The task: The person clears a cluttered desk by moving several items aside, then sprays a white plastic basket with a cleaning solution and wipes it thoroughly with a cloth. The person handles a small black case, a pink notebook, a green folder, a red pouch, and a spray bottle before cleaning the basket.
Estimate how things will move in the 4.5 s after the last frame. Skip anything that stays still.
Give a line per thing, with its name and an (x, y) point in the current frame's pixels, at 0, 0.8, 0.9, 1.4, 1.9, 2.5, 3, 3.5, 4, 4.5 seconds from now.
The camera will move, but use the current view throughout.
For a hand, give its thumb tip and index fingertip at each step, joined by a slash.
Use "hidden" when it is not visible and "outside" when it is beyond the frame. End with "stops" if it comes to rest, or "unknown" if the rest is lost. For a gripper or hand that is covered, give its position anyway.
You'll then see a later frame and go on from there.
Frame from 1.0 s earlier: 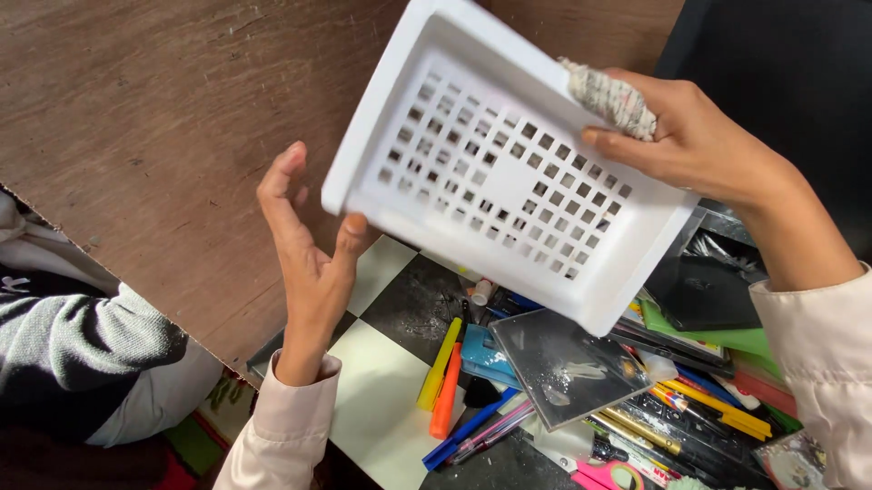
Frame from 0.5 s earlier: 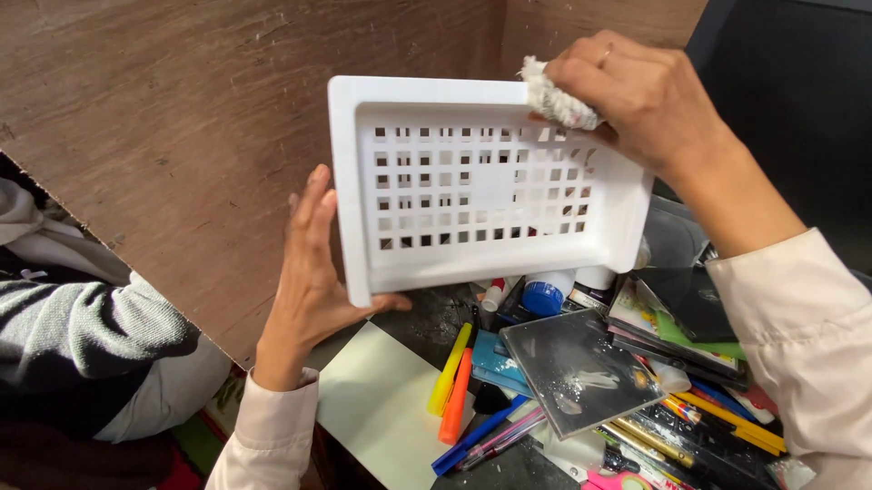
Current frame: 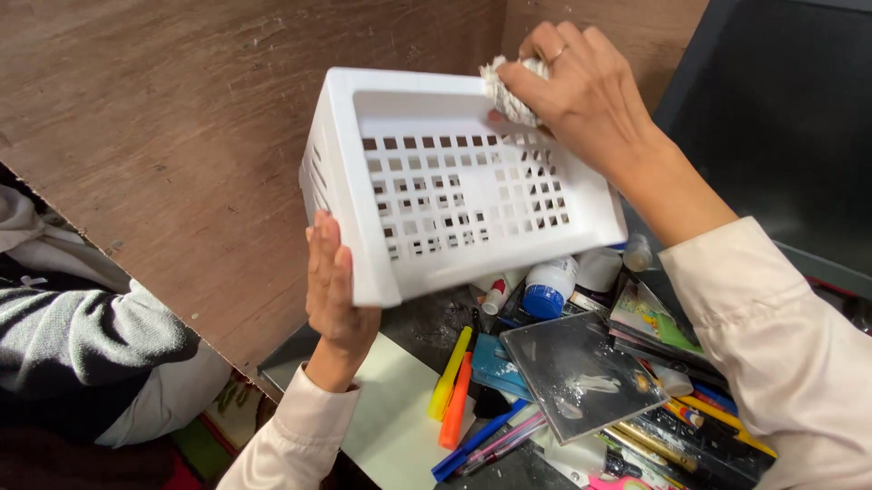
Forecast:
white plastic basket: (456, 188) (425, 211) (429, 216) (449, 204) (420, 217) (422, 212) (423, 208) (454, 182) (470, 169) (484, 162)
off-white checked cloth: (511, 91) (476, 177) (479, 178) (426, 197) (516, 197) (583, 221) (565, 226) (578, 242) (562, 242) (539, 238)
clear plastic cup with markers: hidden hidden hidden hidden hidden (519, 212) (533, 208) (537, 224) (511, 245) (511, 245)
left hand: (375, 260)/(347, 250) (447, 279)/(464, 268) (452, 281)/(470, 267) (471, 304)/(432, 239) (432, 283)/(418, 246) (420, 273)/(403, 239) (435, 286)/(374, 227) (462, 255)/(416, 192) (469, 245)/(436, 187) (469, 251)/(451, 197)
right hand: (494, 122)/(510, 84) (437, 208)/(453, 170) (444, 205)/(455, 171) (416, 218)/(426, 184) (501, 162)/(509, 158) (517, 211)/(535, 189) (561, 179)/(559, 179) (556, 207)/(551, 187) (519, 212)/(534, 199) (511, 207)/(511, 174)

